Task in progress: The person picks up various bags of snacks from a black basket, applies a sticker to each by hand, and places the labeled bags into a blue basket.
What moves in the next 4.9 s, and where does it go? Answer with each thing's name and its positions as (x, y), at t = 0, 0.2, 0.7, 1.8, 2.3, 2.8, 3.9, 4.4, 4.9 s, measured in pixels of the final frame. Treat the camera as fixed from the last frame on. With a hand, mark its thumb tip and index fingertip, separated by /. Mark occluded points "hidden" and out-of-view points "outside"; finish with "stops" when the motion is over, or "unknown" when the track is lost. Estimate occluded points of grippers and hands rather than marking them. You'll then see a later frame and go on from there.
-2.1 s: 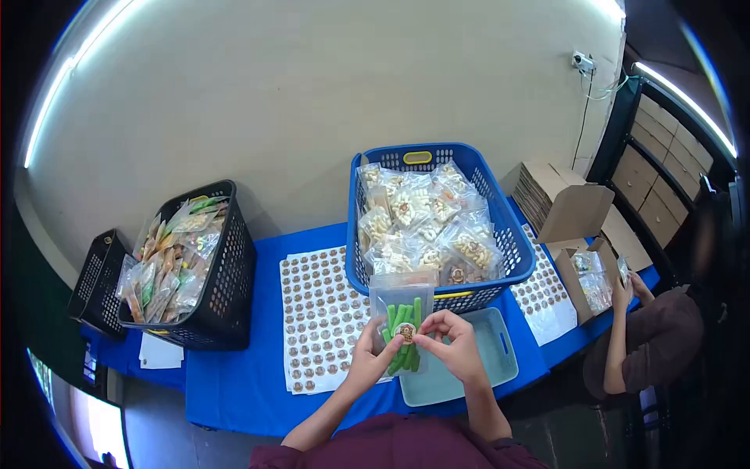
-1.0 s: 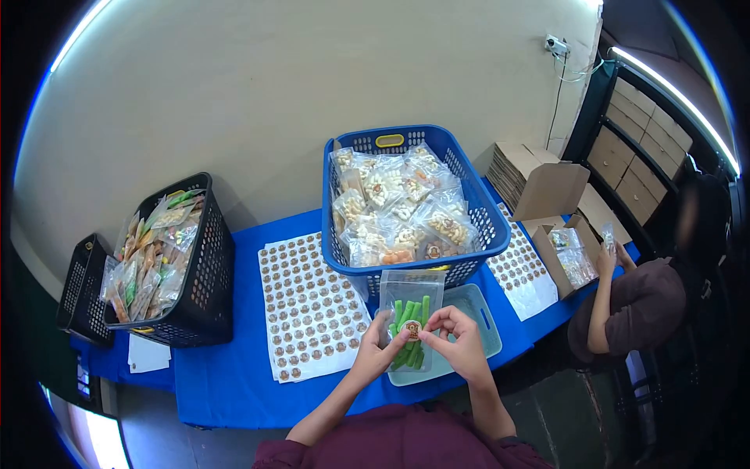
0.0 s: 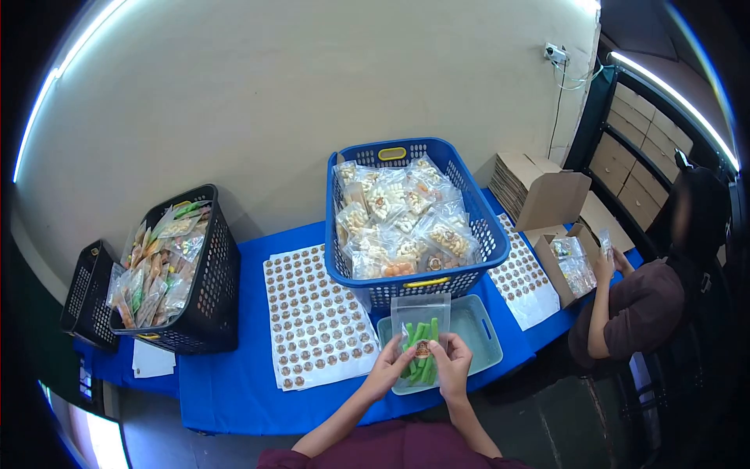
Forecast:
clear bag of green stick snacks: (420, 341) (411, 343) (340, 343) (260, 380) (245, 378) (258, 389) (237, 375) (233, 375) (273, 366)
round brown logo sticker: (422, 348) (415, 351) (339, 350) (264, 387) (245, 385) (259, 394) (239, 379) (234, 381) (276, 373)
left hand: (412, 349)/(408, 332) (404, 354)/(402, 338) (334, 346)/(329, 336) (257, 390)/(260, 377) (241, 375)/(243, 372) (250, 393)/(258, 383) (234, 383)/(237, 374) (227, 381)/(231, 375) (264, 384)/(272, 363)
right hand: (430, 344)/(433, 339) (427, 342)/(429, 339) (341, 354)/(346, 336) (263, 381)/(266, 377) (244, 392)/(249, 377) (257, 389)/(263, 385) (236, 386)/(241, 377) (235, 384)/(238, 378) (276, 363)/(275, 361)

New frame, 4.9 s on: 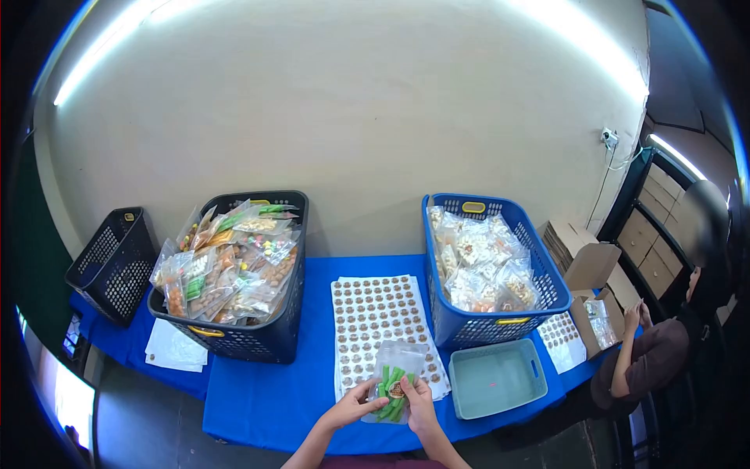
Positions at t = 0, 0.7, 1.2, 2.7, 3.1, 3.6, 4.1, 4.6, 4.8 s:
clear bag of green stick snacks: (395, 382) (437, 370) (434, 388) (392, 395) (451, 395) (426, 391) (335, 394) (425, 409) (449, 377)
round brown logo sticker: (397, 389) (457, 371) (459, 392) hidden hidden hidden hidden (470, 404) (485, 375)
left hand: (386, 400)/(386, 381) (455, 368)/(451, 366) (451, 365)/(452, 369) (431, 366)/(432, 370) (484, 385)/(480, 373) (461, 378)/(458, 381) (340, 384)/(357, 387) (446, 371)/(463, 378) (454, 373)/(463, 358)
right hand: (404, 379)/(397, 378) (465, 374)/(459, 367) (476, 399)/(473, 383) (508, 388)/(510, 374) (504, 389)/(507, 388) (483, 399)/(486, 400) (474, 406)/(475, 410) (480, 402)/(461, 401) (500, 386)/(488, 380)

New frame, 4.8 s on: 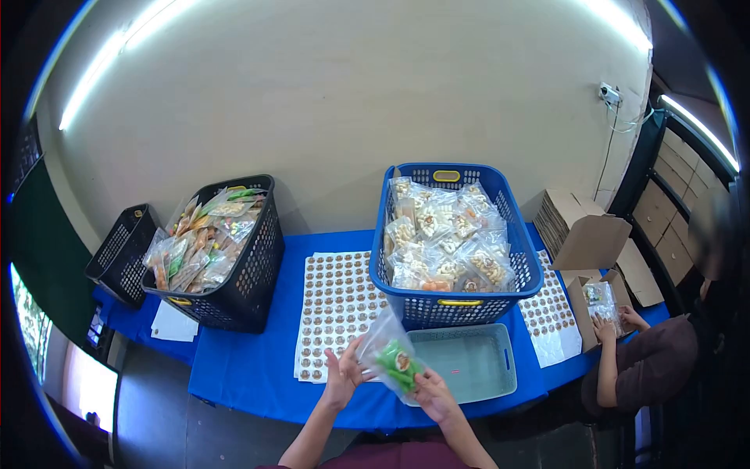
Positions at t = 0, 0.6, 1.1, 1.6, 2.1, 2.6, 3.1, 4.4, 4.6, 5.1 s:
clear bag of green stick snacks: (393, 358) (411, 367) (538, 253) (458, 278) stops
clear bag of brown square snacks: hidden hidden hidden hidden hidden hidden hidden (276, 342) (266, 330) (264, 343)
round brown logo sticker: (401, 361) (418, 368) (534, 255) hidden hidden hidden hidden hidden hidden hidden
left hand: (333, 350)/(367, 338) (397, 363)/(402, 353) (351, 368)/(355, 364) (374, 371)/(378, 367) (225, 293)/(230, 291) (181, 265)/(175, 254) (188, 277)/(184, 262) (265, 343)/(275, 333) (252, 333)/(257, 326) (244, 344)/(247, 332)
right hand: (415, 377)/(407, 367) (444, 389)/(439, 384) (526, 291)/(533, 289) (388, 405)/(395, 389) (382, 358)/(389, 347) (323, 390)/(332, 370) (323, 397)/(331, 377) (273, 355)/(276, 345) (280, 352)/(287, 345) (274, 368)/(270, 360)

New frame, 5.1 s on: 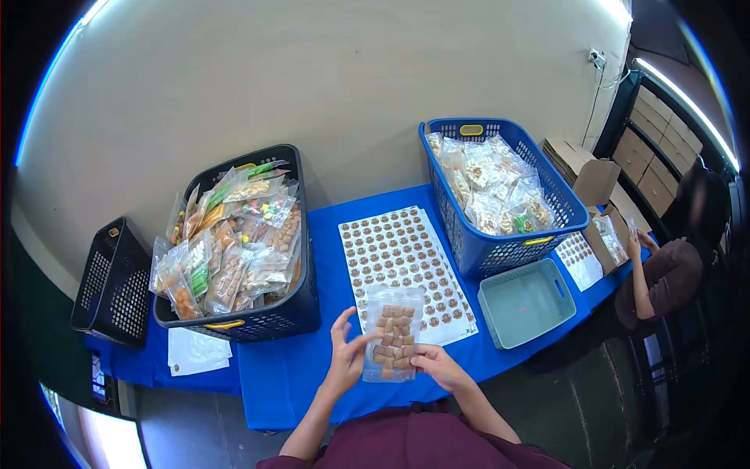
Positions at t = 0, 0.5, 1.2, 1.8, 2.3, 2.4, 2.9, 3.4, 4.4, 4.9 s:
clear bag of brown square snacks: (393, 335) (278, 342) (256, 363) (258, 368) (282, 361) (283, 363) (288, 364) (288, 364) (301, 361) (298, 365)
left hand: (367, 347)/(374, 331) (271, 356)/(276, 335) (251, 375)/(253, 360) (253, 379)/(254, 364) (279, 374)/(277, 360) (282, 376)/(279, 360) (288, 376)/(283, 361) (290, 377)/(283, 359) (301, 373)/(298, 358) (296, 376)/(292, 360)
right hand: (412, 359)/(397, 352) (387, 347)/(387, 342) stops

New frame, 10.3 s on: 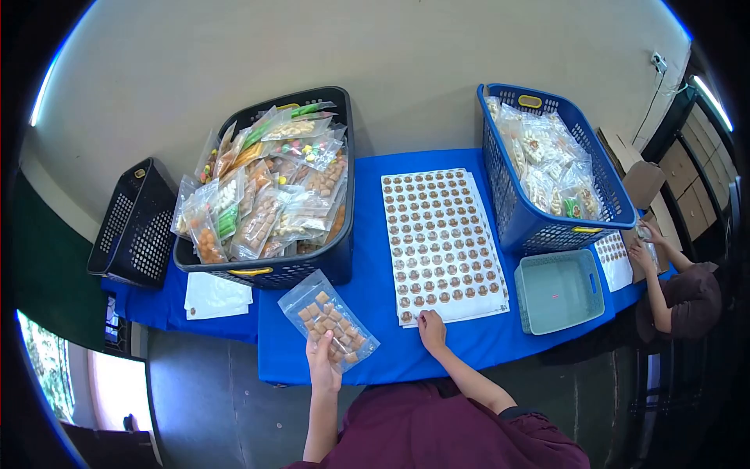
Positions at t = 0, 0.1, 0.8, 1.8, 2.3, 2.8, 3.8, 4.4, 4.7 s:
clear bag of brown square snacks: (328, 321) (329, 321) (345, 328) (417, 324) (458, 312) (493, 297) (495, 277) (519, 279) (519, 275)
round brown logo sticker: hidden hidden (418, 316) (427, 336) (465, 324) (496, 315) (549, 253) (519, 281) (519, 279)
left hand: (330, 333)/(325, 317) (330, 334)/(325, 317) (346, 341)/(342, 325) (423, 341)/(418, 322) (460, 325)/(455, 314) (497, 318)/(490, 305) (494, 276)/(490, 267) (512, 282)/(506, 269) (516, 286)/(507, 269)
right hand: (420, 319)/(422, 319) (422, 318)/(422, 318) (419, 318)/(423, 316) (424, 346)/(424, 340) (471, 333)/(467, 329) (499, 322)/(498, 320) (551, 254)/(550, 254) (531, 279)/(534, 266) (531, 276)/(536, 263)

